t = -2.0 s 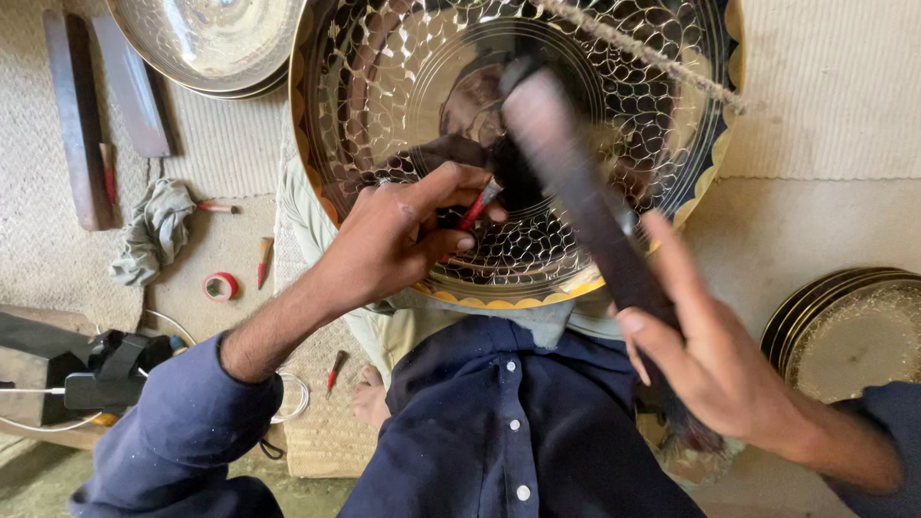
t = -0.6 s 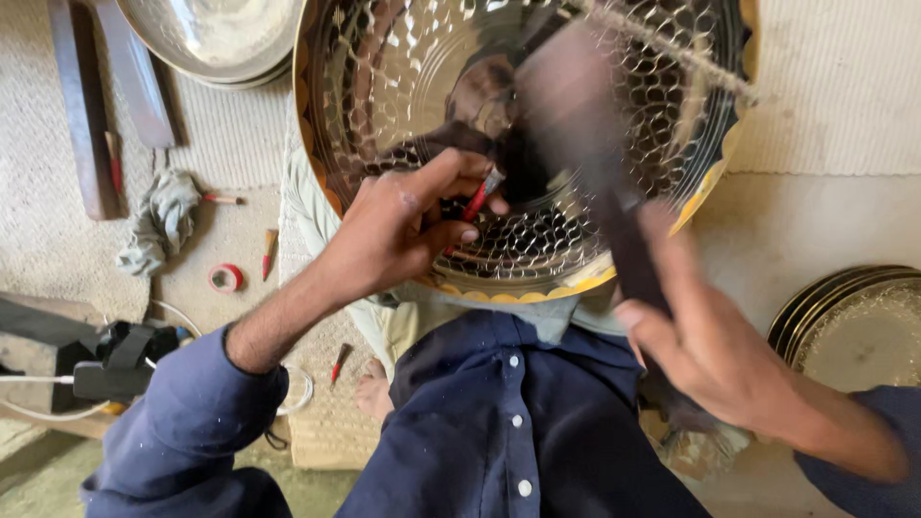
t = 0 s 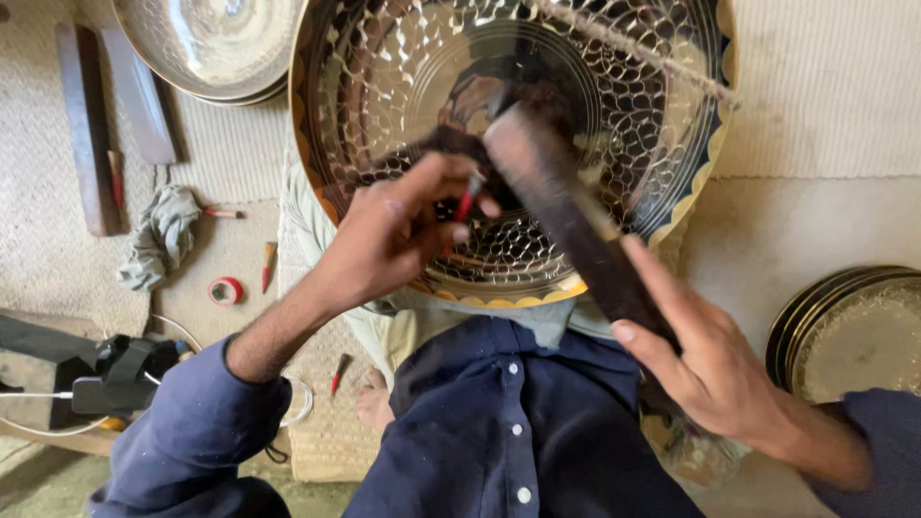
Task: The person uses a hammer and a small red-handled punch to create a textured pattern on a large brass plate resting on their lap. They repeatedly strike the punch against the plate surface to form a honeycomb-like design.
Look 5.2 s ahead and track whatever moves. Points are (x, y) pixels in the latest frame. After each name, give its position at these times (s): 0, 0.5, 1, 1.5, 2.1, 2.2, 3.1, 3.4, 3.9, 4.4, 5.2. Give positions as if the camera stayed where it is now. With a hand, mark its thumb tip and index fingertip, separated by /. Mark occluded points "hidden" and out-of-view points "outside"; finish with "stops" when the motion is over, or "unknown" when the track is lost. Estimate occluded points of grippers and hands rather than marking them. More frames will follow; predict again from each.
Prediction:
dark wooden mallet: (583, 237) (762, 217) (758, 180) (828, 275) (709, 178) (617, 192) (621, 200) (642, 182) (631, 186) (797, 199) (662, 172)
red-handled metal punch: (466, 201) (483, 195) (479, 189) (505, 204) (503, 198) (503, 201) stops
left hand: (463, 223)/(478, 179) (488, 229)/(483, 164) (492, 217)/(484, 164) (506, 230)/(507, 184) (502, 227)/(507, 178) (504, 225)/(511, 172) stops
right hand: (623, 331)/(636, 242) (653, 290)/(723, 258) (680, 266)/(775, 204) (752, 259)/(794, 254) (695, 258)/(726, 167) (691, 277)/(683, 188) (712, 275)/(676, 191) (697, 277)/(714, 175) (687, 275)/(701, 175) (698, 254)/(786, 147) (683, 276)/(735, 160)

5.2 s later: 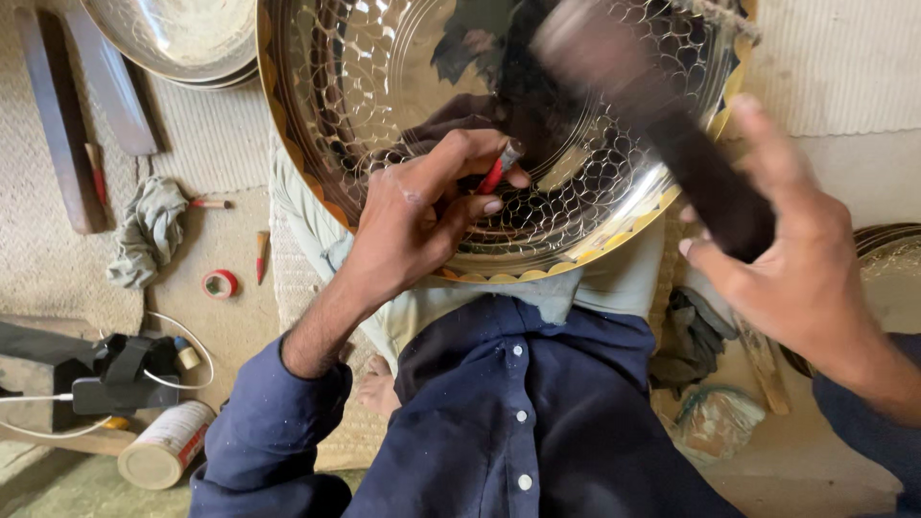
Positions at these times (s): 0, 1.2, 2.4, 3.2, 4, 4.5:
dark wooden mallet: (665, 127) (619, 179) (707, 118) (758, 165) (794, 288) (704, 181)
red-handled metal punch: (497, 171) (488, 175) (493, 174) (463, 157) (511, 210) (515, 211)
left hand: (490, 196)/(503, 140) (493, 197)/(505, 145) (488, 204)/(499, 143) (474, 185)/(474, 129) (497, 238)/(533, 184) (497, 239)/(539, 182)
right hand: (691, 241)/(745, 105) (678, 265)/(675, 163) (685, 226)/(743, 89) (693, 252)/(780, 183) (681, 341)/(746, 272) (627, 300)/(663, 213)

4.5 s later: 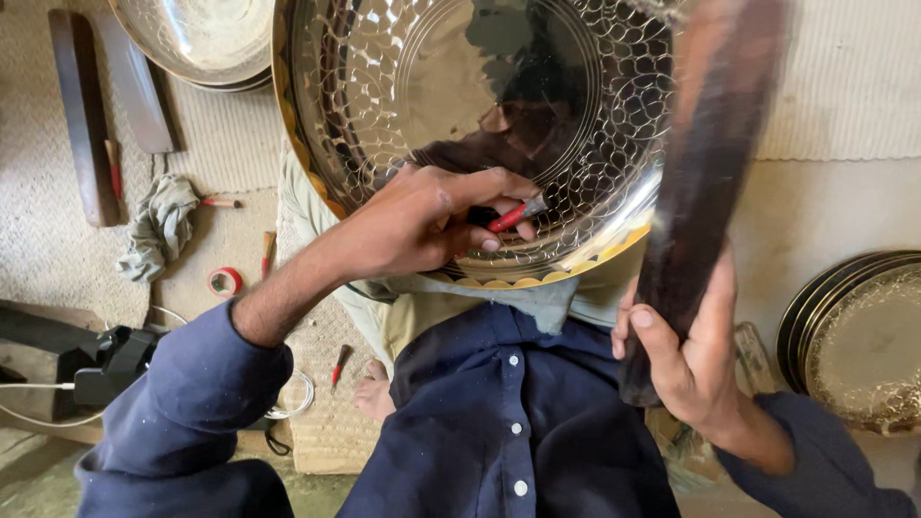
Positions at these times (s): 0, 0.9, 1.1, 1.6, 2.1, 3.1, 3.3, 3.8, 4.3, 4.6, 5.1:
dark wooden mallet: (698, 194) (598, 232) (665, 236) (632, 258) (592, 246) (585, 245) (736, 231) (658, 238) (780, 268) (733, 254) (757, 218)
red-handled metal punch: (512, 217) (511, 211) (518, 222) (526, 241) (523, 247) (519, 252) (524, 243) (521, 247) (507, 172) (502, 185) (505, 202)
left hand: (494, 243)/(536, 190) (496, 237)/(534, 185) (511, 257)/(544, 198) (510, 271)/(563, 221) (506, 263)/(560, 227) (507, 273)/(557, 234) (497, 267)/(549, 230) (500, 268)/(554, 232) (503, 204)/(536, 150) (498, 222)/(516, 153) (498, 235)/(526, 169)
right hand: (620, 308)/(657, 225) (604, 325)/(648, 240) (621, 337)/(664, 259) (615, 346)/(665, 283) (608, 336)/(640, 281) (617, 330)/(634, 294) (634, 356)/(701, 285) (631, 347)/(666, 289) (648, 356)/(728, 286) (623, 294)/(682, 258) (646, 317)/(719, 261)

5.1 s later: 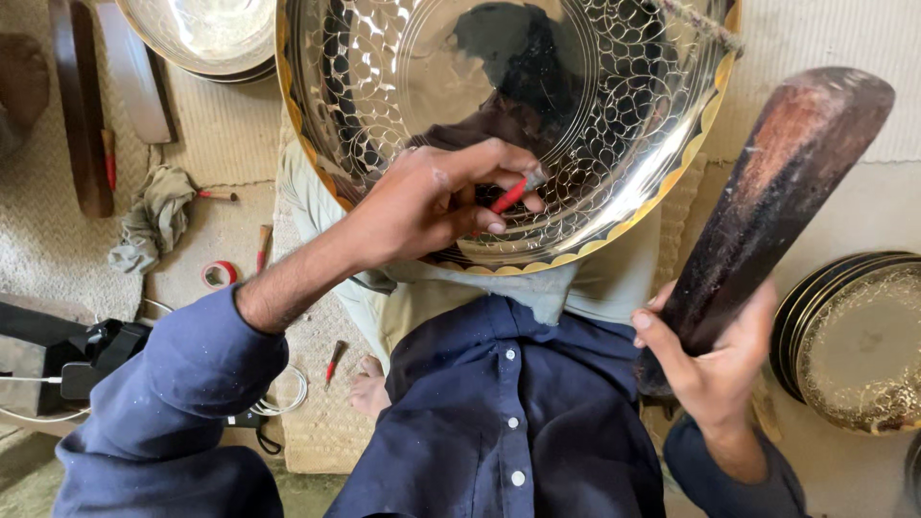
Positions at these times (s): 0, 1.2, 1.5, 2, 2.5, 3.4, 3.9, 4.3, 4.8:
dark wooden mallet: (758, 216) (643, 216) (694, 195) (673, 199) (642, 212) (719, 175) (709, 173) (661, 208) (652, 212)
left hand: (503, 227)/(534, 161) (517, 229)/(550, 165) (515, 230)/(550, 170) (513, 230)/(549, 170) (509, 228)/(550, 167) (506, 226)/(536, 174) (507, 230)/(544, 173) stops
right hand: (647, 313)/(720, 258) (663, 305)/(694, 223) (674, 301)/(738, 199) (673, 301)/(733, 200) (687, 300)/(698, 200) (698, 290)/(774, 178) (679, 295)/(737, 180) (692, 304)/(723, 199) (695, 298)/(710, 204)

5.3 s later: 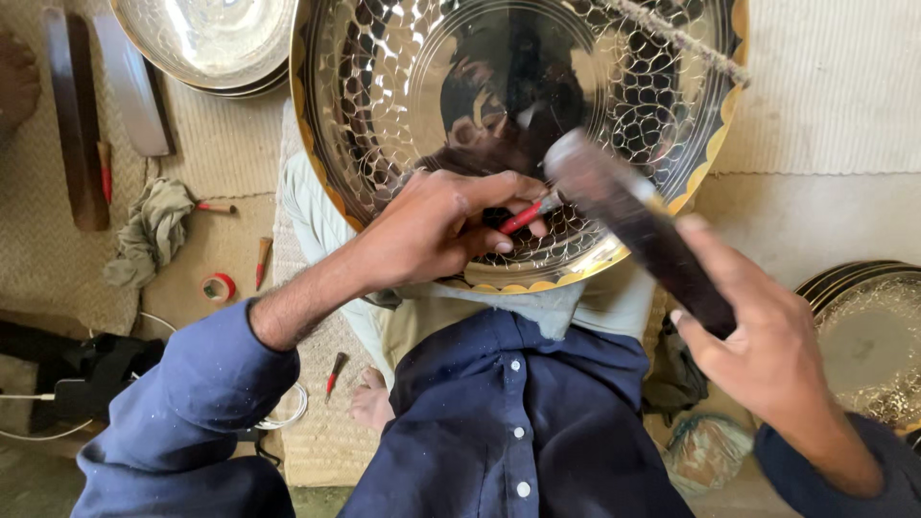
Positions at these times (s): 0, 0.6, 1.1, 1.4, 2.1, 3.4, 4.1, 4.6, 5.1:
dark wooden mallet: (642, 230) (647, 218) (643, 227) (680, 199) (650, 226) (800, 329) (640, 214) (783, 214) (727, 176)
left hand: (507, 237)/(557, 183) (507, 232)/(551, 184) (509, 237)/(548, 178) (505, 237)/(549, 184) (502, 235)/(547, 191) (510, 248)/(552, 198) (515, 241)/(556, 187) (525, 244)/(560, 187) (525, 241)/(564, 188)
right hand: (681, 311)/(695, 215) (687, 302)/(704, 207) (669, 313)/(701, 212) (678, 300)/(736, 196) (677, 309)/(712, 219) (705, 304)/(878, 306) (650, 296)/(697, 218) (663, 280)/(768, 232) (648, 260)/(688, 224)

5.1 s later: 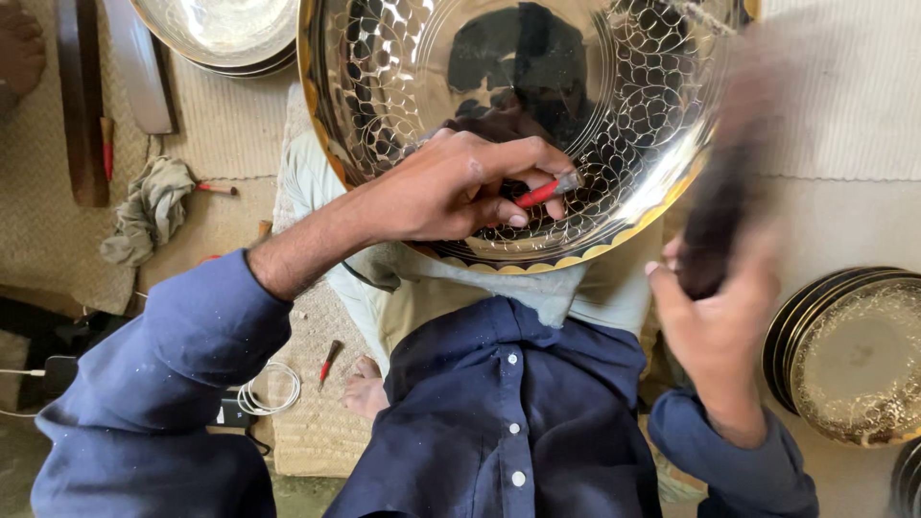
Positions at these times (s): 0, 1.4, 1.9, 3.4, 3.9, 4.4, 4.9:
dark wooden mallet: (734, 165) (732, 161) (656, 187) (763, 141) (799, 129) (780, 146) (700, 141)
red-handled metal punch: (541, 193) (544, 202) (545, 205) (538, 186) (541, 185) (533, 168) (539, 174)
left hand: (528, 224)/(570, 169) (527, 232)/(569, 184) (527, 233)/(569, 185) (523, 211)/(561, 162) (525, 213)/(560, 161) (521, 193)/(546, 140) (534, 205)/(563, 149)
right hand: (651, 250)/(693, 213) (667, 245)/(698, 215) (679, 254)/(707, 201) (652, 244)/(745, 164) (681, 241)/(798, 152) (701, 236)/(816, 189) (677, 230)/(720, 150)

